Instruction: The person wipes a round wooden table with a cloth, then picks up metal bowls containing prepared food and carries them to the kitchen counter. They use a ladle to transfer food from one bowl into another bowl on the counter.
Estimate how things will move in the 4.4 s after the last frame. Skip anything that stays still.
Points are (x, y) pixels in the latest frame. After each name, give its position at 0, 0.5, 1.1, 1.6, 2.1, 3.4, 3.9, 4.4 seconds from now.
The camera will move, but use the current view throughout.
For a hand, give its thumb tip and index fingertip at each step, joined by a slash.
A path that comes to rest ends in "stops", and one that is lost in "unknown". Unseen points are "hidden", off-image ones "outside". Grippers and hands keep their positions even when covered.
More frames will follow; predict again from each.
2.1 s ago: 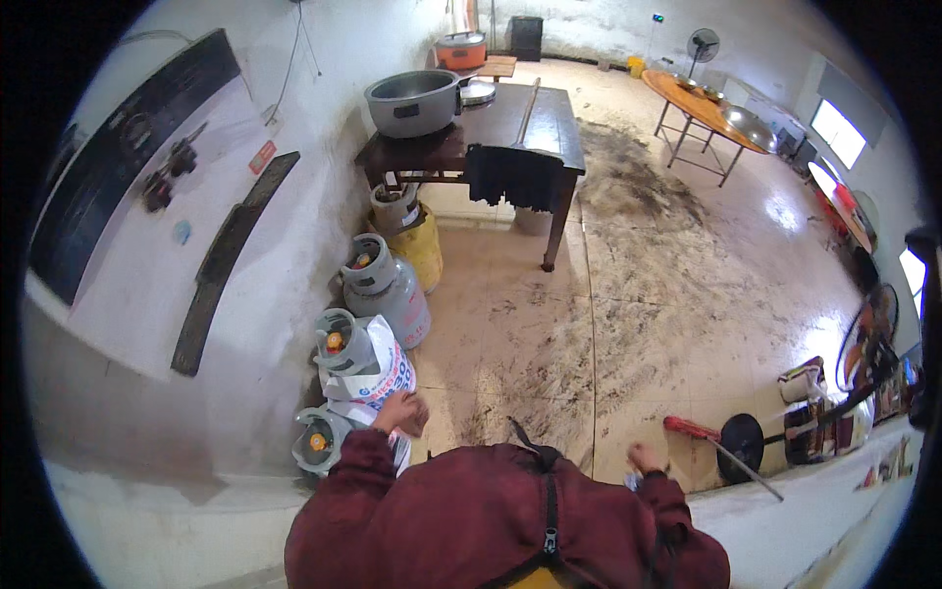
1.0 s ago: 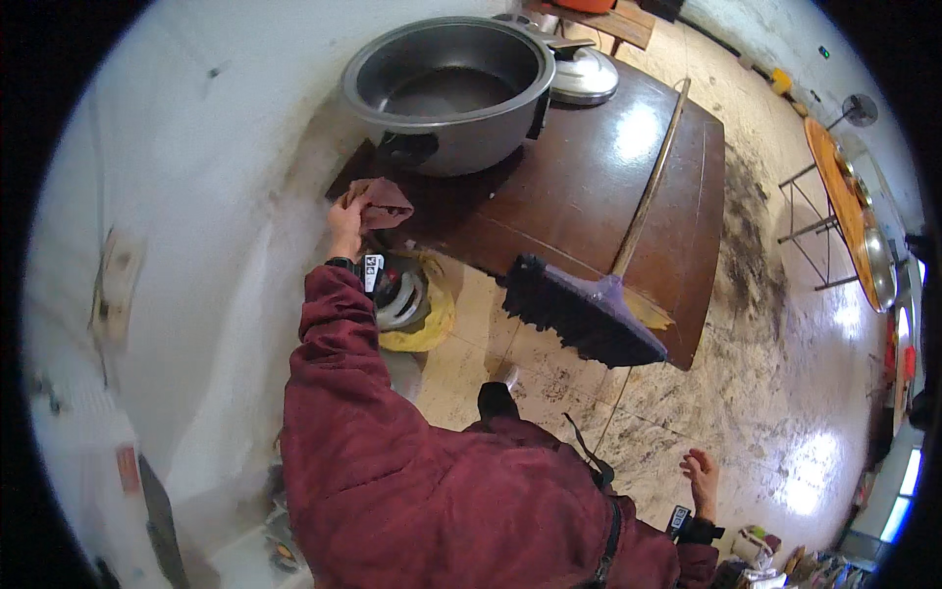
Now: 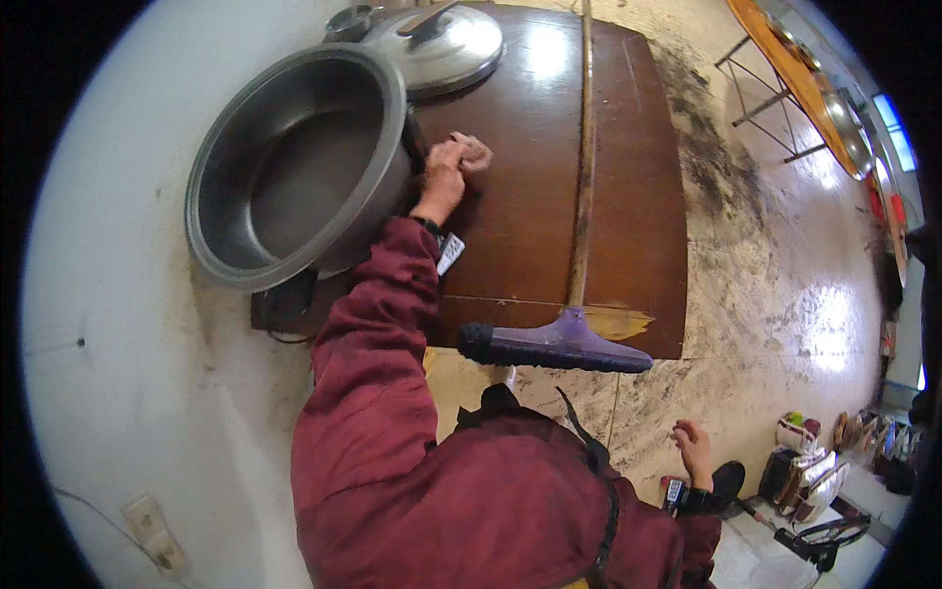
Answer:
pinkish-brown cloth: (471, 152) (523, 238) (414, 353) (435, 215) (439, 421) (574, 98) (708, 88) (694, 109)
left hand: (458, 159)/(468, 152) (499, 238)/(523, 236) (395, 353)/(406, 340) (423, 234)/(436, 208) (433, 413)/(434, 408) (587, 109)/(569, 104) (706, 91)/(707, 90) (695, 104)/(691, 106)
right hand: (677, 431)/(676, 423) (670, 470)/(670, 464) (695, 447)/(693, 441) (708, 441)/(707, 435) (713, 410)/(709, 405) (799, 287)/(795, 286) (804, 277)/(801, 279) (817, 224)/(814, 225)

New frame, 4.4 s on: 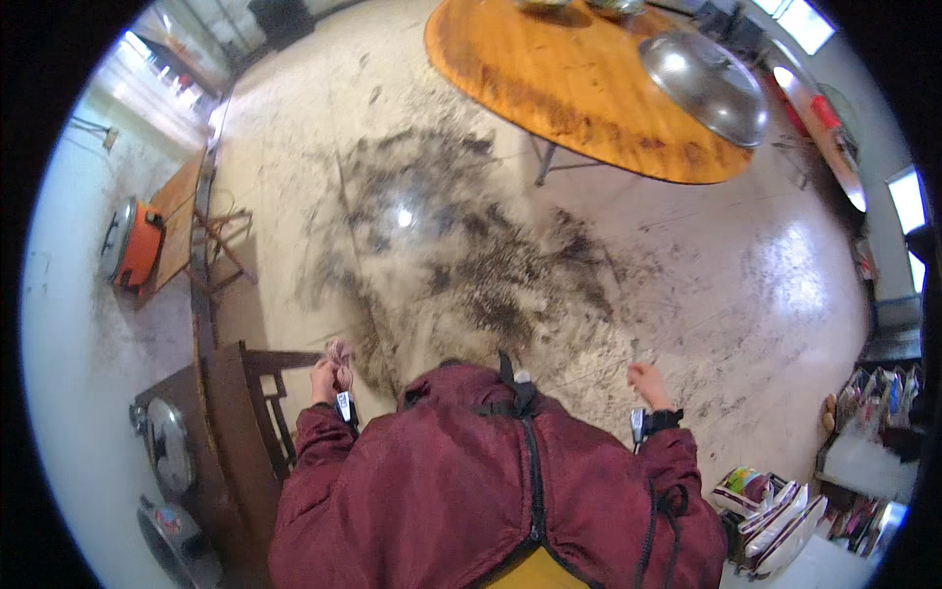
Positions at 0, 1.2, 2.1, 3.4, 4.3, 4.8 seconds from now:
pinkish-brown cloth: (340, 362) (367, 75) outside outside outside (530, 7)
metal bowl of yellow food scraps: (542, 4) (542, 4) (542, 4) outside outside outside
left hand: (335, 359)/(339, 356) (364, 72)/(369, 71) outside outside outside (529, 6)/(533, 7)
right hand: (628, 371)/(626, 368) (519, 43)/(516, 46) (516, 10)/(516, 17) (440, 4)/(443, 8) outside/(446, 2) outside/(436, 1)

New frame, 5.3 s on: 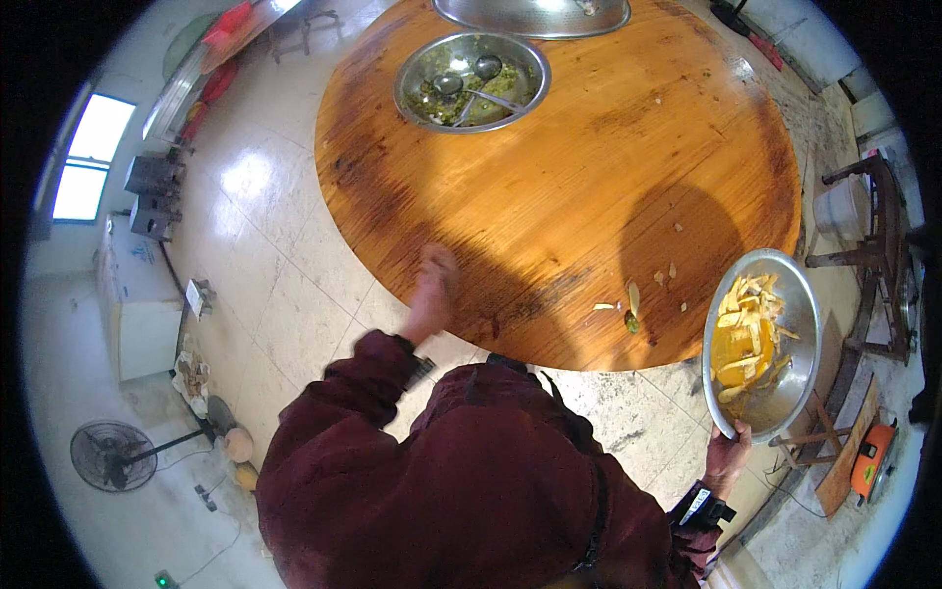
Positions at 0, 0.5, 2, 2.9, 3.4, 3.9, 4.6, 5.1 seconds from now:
pinkish-brown cloth: (439, 264) (454, 249) (343, 98) (392, 145) (399, 140) (551, 345) (416, 84) (514, 140)
metal bowl of yellow food scraps: (762, 346) (749, 329) (722, 302) (698, 241) stops
metal bowl of greens with ladles: (471, 82) (471, 82) (471, 82) (471, 82) (518, 88) (798, 472) (746, 586) (761, 564)
left hand: (436, 274)/(439, 254) (443, 275)/(445, 249) (347, 102)/(347, 87) (368, 134)/(393, 120) (373, 161)/(396, 140) (519, 350)/(544, 321) (417, 94)/(414, 75) (492, 147)/(517, 136)
right hand: (738, 422)/(739, 405) (736, 416)/(736, 395) (683, 405)/(680, 386) (539, 162)/(527, 163) (529, 166)/(519, 169) (720, 570)/(727, 551) outside outside/(692, 587)

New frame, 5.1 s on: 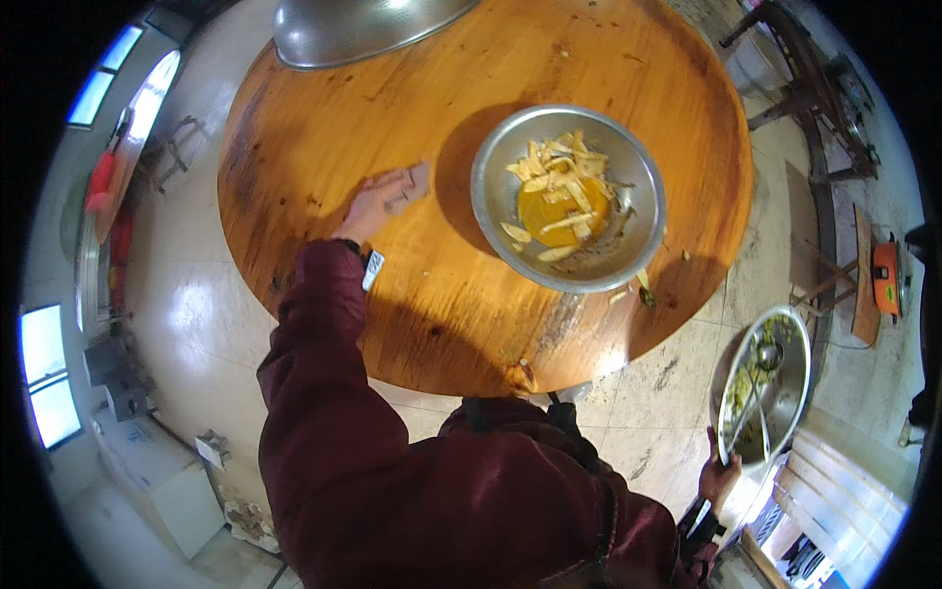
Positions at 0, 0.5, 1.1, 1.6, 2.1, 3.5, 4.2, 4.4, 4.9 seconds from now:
pinkish-brown cloth: (406, 184) (425, 284) (500, 326) (429, 289) (577, 257) (520, 341) (683, 322) (611, 295) (717, 265)
metal bowl of yellow food scraps: (568, 199) (568, 199) (568, 199) (576, 204) (754, 333) (681, 334) (691, 321) (693, 317) (712, 314)
metal bowl of greens with ladles: (764, 390) (751, 262) (679, 116) stops
left hand: (393, 198)/(407, 181) (416, 316)/(414, 289) (523, 358)/(506, 330) (423, 314)/(409, 285) (589, 288)/(591, 262) (514, 352)/(498, 333) (684, 319)/(693, 298) (587, 288)/(587, 270) (713, 277)/(702, 272)
right hand: (731, 451)/(727, 437) (749, 323)/(743, 318) (695, 160)/(678, 168) (627, 261)/(614, 251) (755, 387)/(754, 376) (701, 357)/(694, 355) (706, 353)/(698, 344) (709, 351)/(701, 342) (724, 350)/(717, 339)

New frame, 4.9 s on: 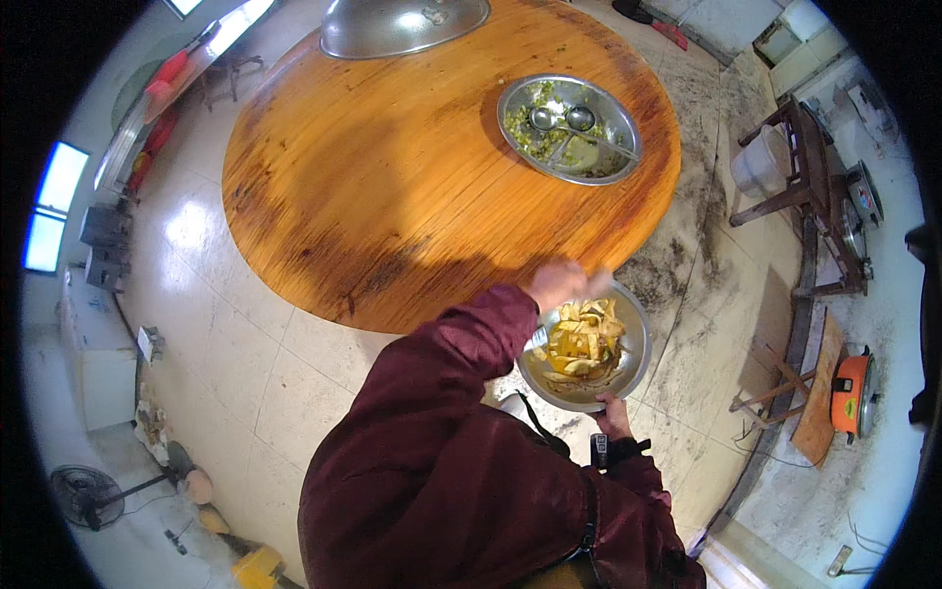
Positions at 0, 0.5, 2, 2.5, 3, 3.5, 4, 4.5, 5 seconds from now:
pinkish-brown cloth: (589, 283) (376, 276) (471, 160) (526, 216) (585, 207) (611, 166) (609, 126) (584, 75) (456, 125)
metal bowl of yellow food scraps: (584, 343) (587, 353) (683, 310) (681, 278) (701, 247) (701, 167) (664, 102) (628, 75) (639, 71)
left hand: (579, 292)/(571, 287) (364, 292)/(361, 280) (469, 194)/(476, 178) (535, 243)/(536, 228) (594, 225)/(588, 203) (628, 182)/(618, 167) (624, 143)/(615, 129) (588, 79)/(585, 78) (457, 130)/(444, 128)
right hand: (600, 394)/(597, 384) (606, 403)/(599, 396) (690, 364)/(684, 356) (701, 322)/(693, 319) (724, 282)/(718, 281) (730, 192)/(727, 191) (695, 114)/(691, 116) (662, 78)/(660, 80) (671, 70)/(671, 71)

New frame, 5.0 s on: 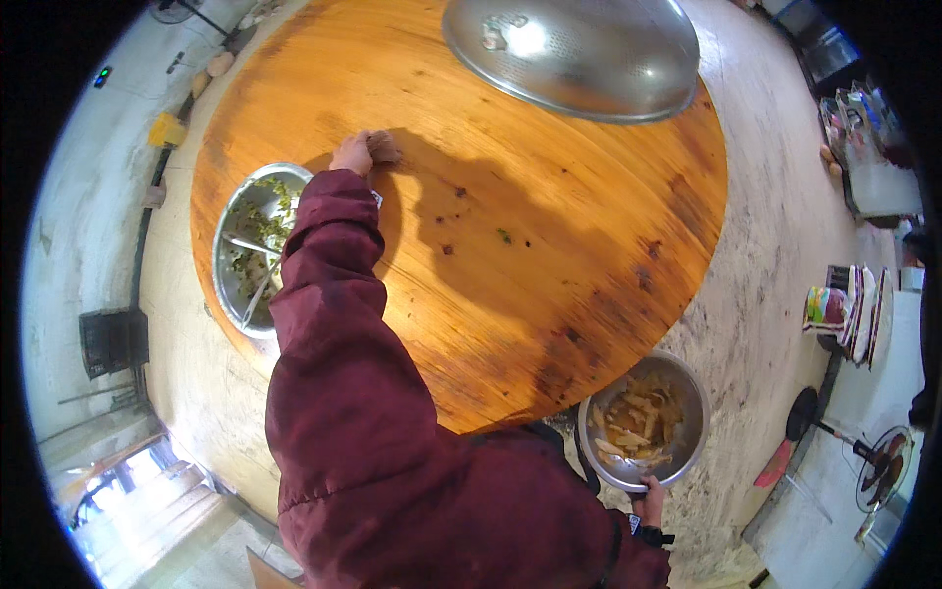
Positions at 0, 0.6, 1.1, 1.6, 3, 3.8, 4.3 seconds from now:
pinkish-brown cloth: (381, 147) (553, 293) (546, 354) (674, 409) (578, 240) (652, 210) (692, 175)
metal bowl of yellow food scraps: (643, 421) (615, 389) (638, 391) (672, 385) (693, 290) (723, 257) (756, 232)
left hand: (363, 149)/(370, 136) (539, 311)/(552, 290) (511, 381)/(511, 357) (654, 382)/(670, 375) (588, 262)/(589, 220) (659, 217)/(657, 203) (707, 176)/(698, 174)
right hand: (643, 477)/(642, 477) (638, 433)/(635, 433) (664, 432)/(658, 424) (686, 427)/(681, 424) (729, 318)/(720, 317) (760, 301)/(759, 288) (780, 281)/(783, 272)

